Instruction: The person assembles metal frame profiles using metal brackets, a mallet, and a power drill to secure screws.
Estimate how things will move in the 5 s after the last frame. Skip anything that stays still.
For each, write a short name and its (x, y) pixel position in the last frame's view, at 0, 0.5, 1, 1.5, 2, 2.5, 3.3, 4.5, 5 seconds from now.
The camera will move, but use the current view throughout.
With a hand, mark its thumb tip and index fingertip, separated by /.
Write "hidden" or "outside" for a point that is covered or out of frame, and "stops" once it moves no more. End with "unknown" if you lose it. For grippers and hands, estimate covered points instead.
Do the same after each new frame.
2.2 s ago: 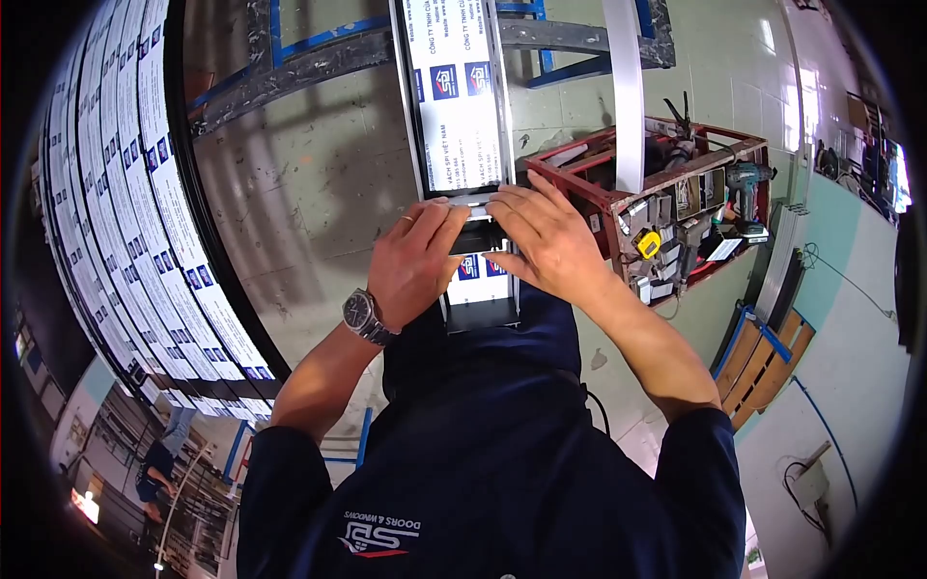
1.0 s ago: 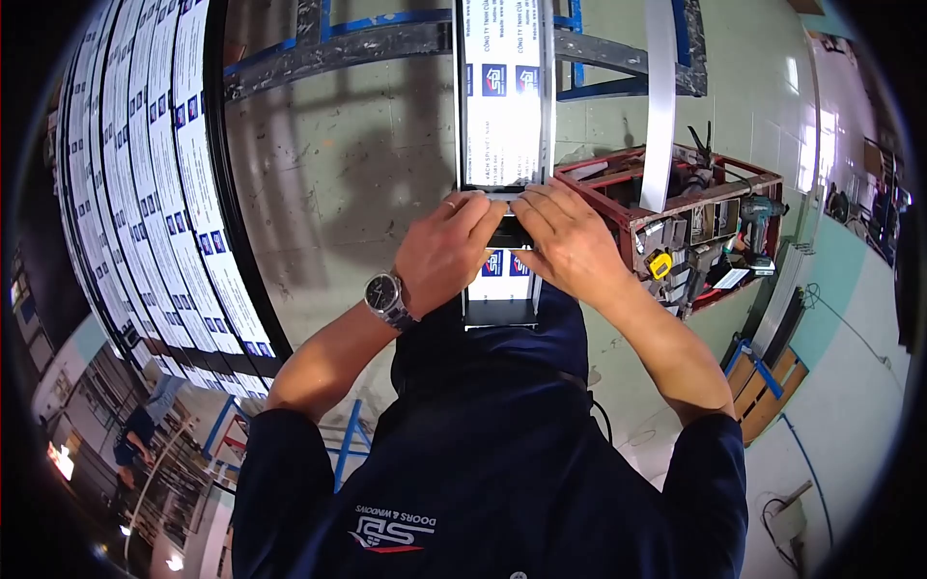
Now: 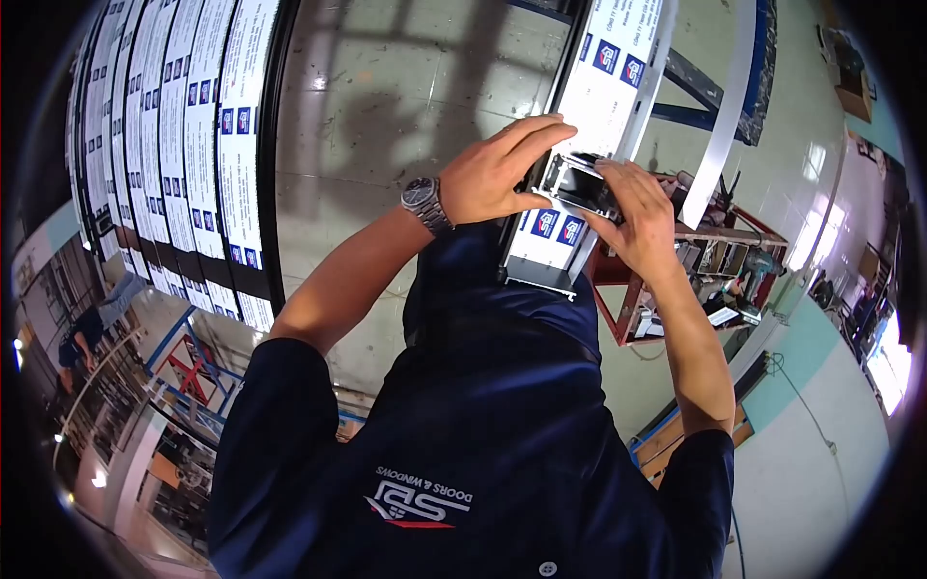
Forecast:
short hollow aluminium bracket: (578, 185) (596, 191) (584, 188) (589, 194) (592, 196) (528, 178) (590, 195) (589, 190) (577, 190)
green-headed mallet with wooden handle: hidden hidden hidden (734, 284) (734, 284) (734, 284) (744, 314) (656, 231) (631, 244)
left hand: (549, 202)/(573, 130) (572, 208)/(601, 171) (558, 204)/(590, 168) (575, 212)/(593, 169) (574, 215)/(597, 179) (511, 194)/(536, 153) (573, 215)/(594, 175) (563, 202)/(593, 169) (566, 205)/(596, 165)
right hand: (588, 211)/(603, 166) (591, 215)/(613, 165) (590, 227)/(620, 178) (735, 305)/(737, 304) (733, 289)/(748, 288) (763, 296)/(771, 291) (739, 317)/(751, 319) (634, 284)/(663, 247) (612, 288)/(648, 259)

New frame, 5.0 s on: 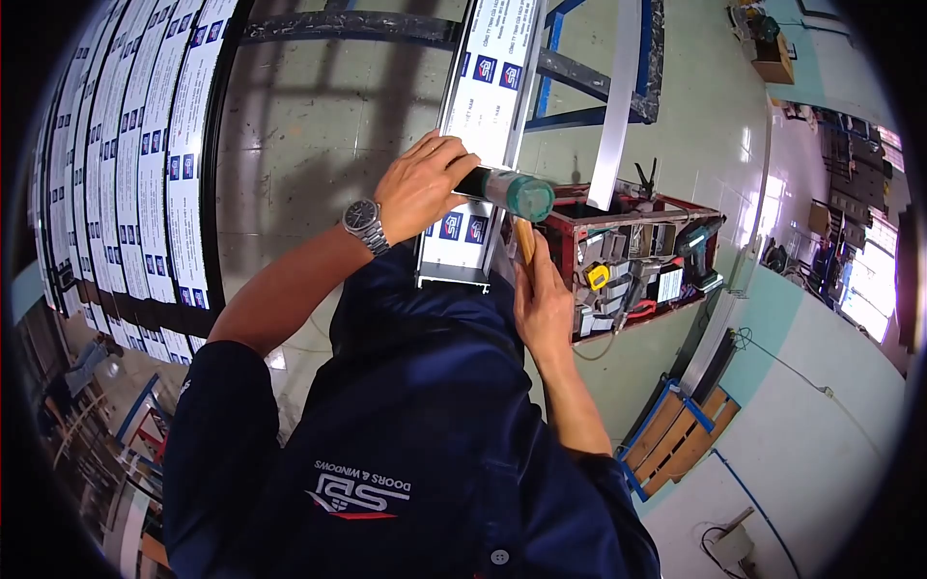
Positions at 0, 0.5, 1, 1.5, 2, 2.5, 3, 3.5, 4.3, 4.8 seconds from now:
short hollow aluminium bracket: (466, 184) (464, 182) (448, 180) (469, 180) (471, 183) (475, 183) (474, 180) (464, 178) stops
green-headed mallet with wooden handle: (521, 217) (518, 217) (490, 202) (540, 211) (523, 224) (540, 221) (555, 208) (514, 203) (503, 206) (529, 214)
left hand: (460, 200)/(478, 158) (458, 199)/(475, 159) (448, 197)/(446, 130) (455, 181)/(434, 135) (448, 175)/(440, 151) (444, 171)/(434, 156) (443, 171)/(430, 158) (445, 171)/(429, 157) (442, 168)/(429, 154) (443, 172)/(427, 165)
right hand: (519, 267)/(544, 230) (516, 264)/(535, 227) (499, 254)/(512, 212) (535, 263)/(555, 225) (519, 272)/(540, 235) (529, 268)/(554, 232) (536, 256)/(566, 225) (514, 254)/(531, 216) (508, 249)/(522, 211) (521, 261)/(547, 223)

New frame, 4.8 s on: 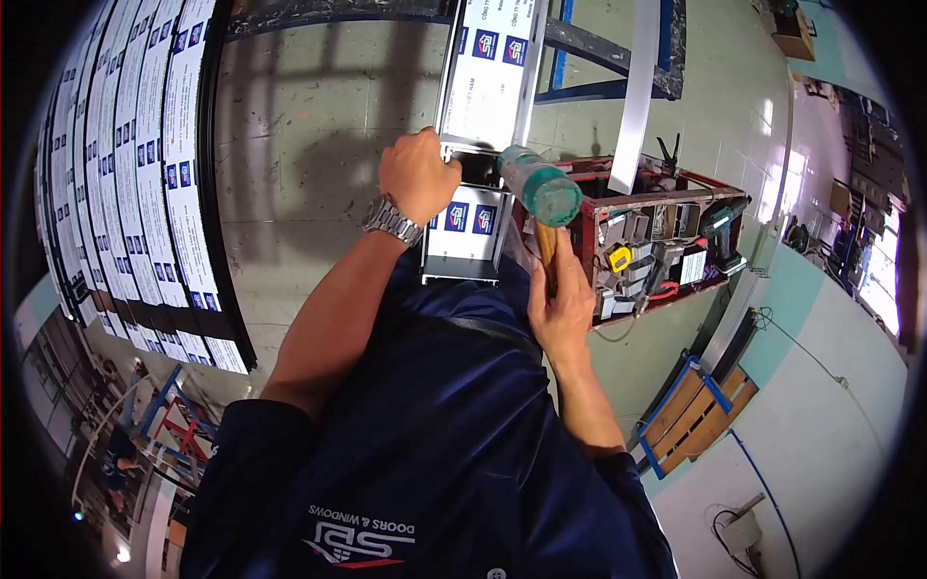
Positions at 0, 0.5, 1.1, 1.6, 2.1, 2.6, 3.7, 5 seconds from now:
green-headed mallet with wooden handle: (543, 211) (520, 202) (545, 244) (518, 229) (504, 195) (503, 201) (578, 255) (542, 258)
left hand: (449, 161)/(432, 154) (448, 160)/(433, 157) (444, 161)/(428, 147) (446, 157)/(424, 149) (451, 158)/(435, 149) (447, 160)/(430, 151) (414, 196)/(436, 152) (453, 171)/(429, 150)
right hand: (536, 259)/(564, 220) (523, 256)/(540, 219) (543, 276)/(568, 246) (536, 280)/(558, 244) (512, 259)/(532, 219) (505, 260)/(528, 223) (565, 307)/(585, 275) (537, 282)/(546, 281)

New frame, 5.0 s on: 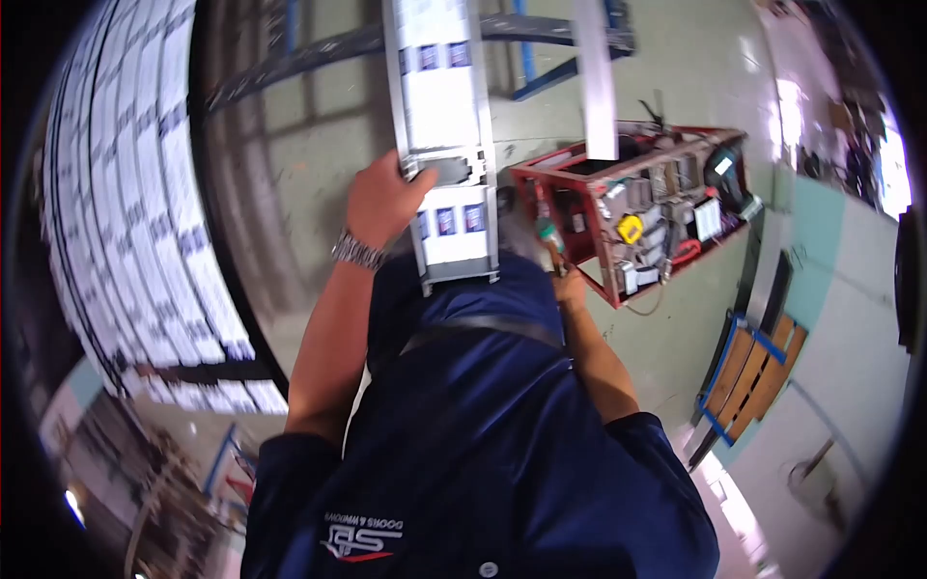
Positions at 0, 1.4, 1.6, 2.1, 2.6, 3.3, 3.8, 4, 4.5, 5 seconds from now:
green-headed mallet with wooden handle: (553, 246) (711, 218) stops
small metal connector block: hidden hidden (605, 206) (614, 214) (485, 163) (480, 156) (475, 157) (465, 157) (468, 149) (486, 152)
left hand: (427, 180)/(403, 167) (407, 168)/(391, 151) (415, 166)/(393, 153) (423, 172)/(412, 165) (421, 176)/(412, 173) (421, 178)/(411, 170) (419, 179)/(408, 171) (420, 180)/(409, 172) (426, 176)/(412, 171) (417, 171)/(405, 168)
right hand: (553, 271)/(562, 268) (617, 217)/(619, 213) (604, 216)/(608, 210) (616, 225)/(612, 209) (499, 169)/(486, 150) (495, 156)/(506, 153) (482, 165)/(497, 152) (470, 165)/(487, 152) (468, 174)/(500, 150) (614, 189)/(618, 199)

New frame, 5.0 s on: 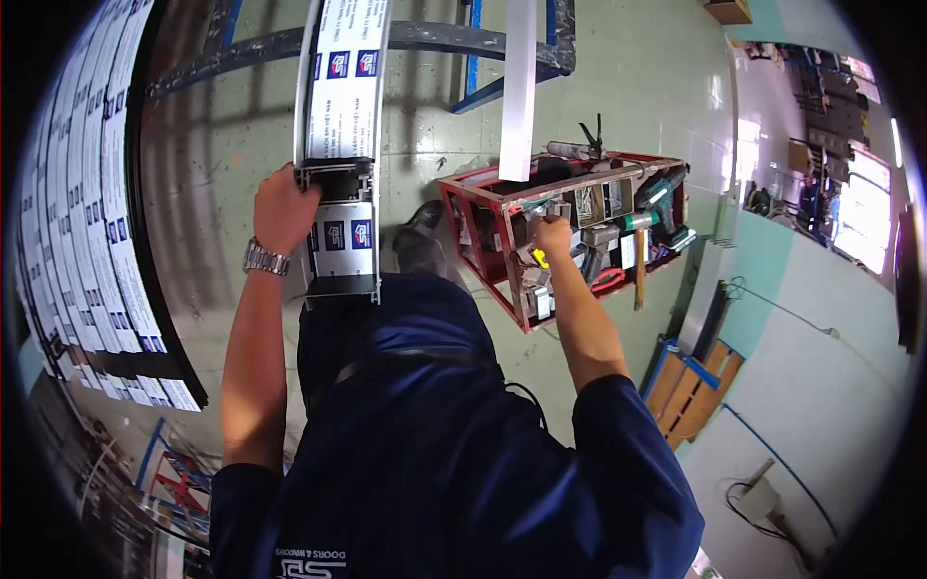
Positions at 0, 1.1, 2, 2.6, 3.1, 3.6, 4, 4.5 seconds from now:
small metal connector block: hidden (373, 207) (373, 183) (363, 198) stops
left hand: (311, 183)/(303, 178) (314, 186)/(309, 184) (316, 192)/(313, 186) (316, 186)/(308, 184) (319, 181)/(307, 177) (253, 188)/(231, 158) (536, 265)/(531, 249) (481, 282)/(467, 265)
right hand: (532, 211)/(536, 222) (375, 220)/(372, 201) (377, 202)/(383, 195) (385, 217)/(382, 206) (462, 234)/(465, 207) (618, 267)/(632, 262) (661, 221)/(674, 202) (669, 215)/(675, 201)

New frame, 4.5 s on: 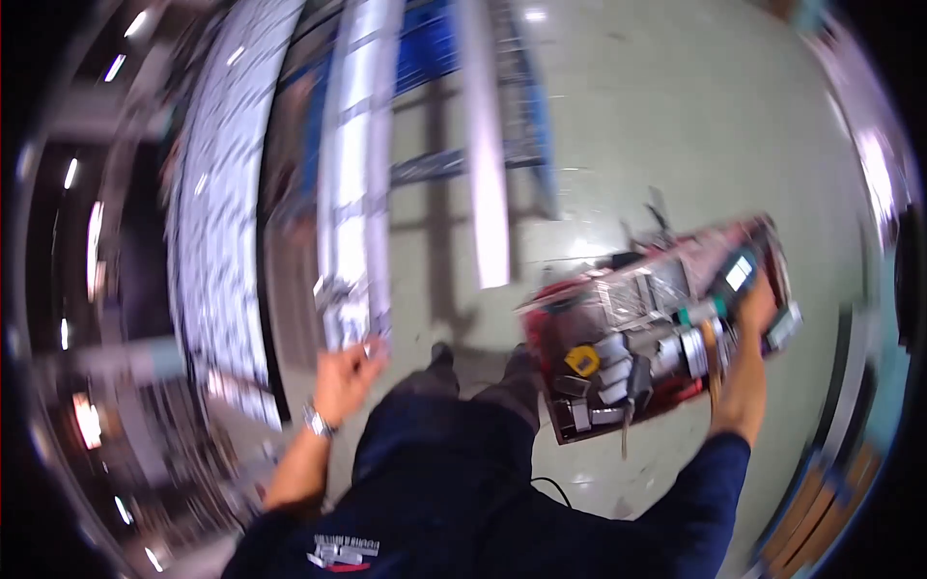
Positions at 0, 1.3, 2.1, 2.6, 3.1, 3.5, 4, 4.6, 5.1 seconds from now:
long aluminium frame profile with white printed film: (358, 166) (358, 166) (358, 166) (358, 166) (319, 271) (329, 263) (337, 210) (344, 142) (357, 224)
teal cordless power drill: (743, 278) (466, 353) (665, 295) (643, 297) stops
small metal connector block: (339, 281) (339, 281) (339, 281) (339, 281) (344, 280) (346, 280) (353, 282) (362, 284) (349, 280)
left hand: (382, 363)/(378, 349) (339, 296)/(341, 295) (339, 334)/(345, 318) (314, 234)/(343, 234) (341, 219)/(374, 222) (340, 222)/(374, 224) (315, 372)/(325, 316) (327, 374)/(321, 318) (348, 211)/(378, 220)
right hand: (752, 292)/(759, 270) (477, 372)/(502, 344) (665, 324)/(695, 296) (529, 355)/(542, 346) (384, 353)/(383, 342) (388, 353)/(388, 340) (437, 342)/(445, 332) (378, 197)/(391, 194) (374, 205)/(364, 216)

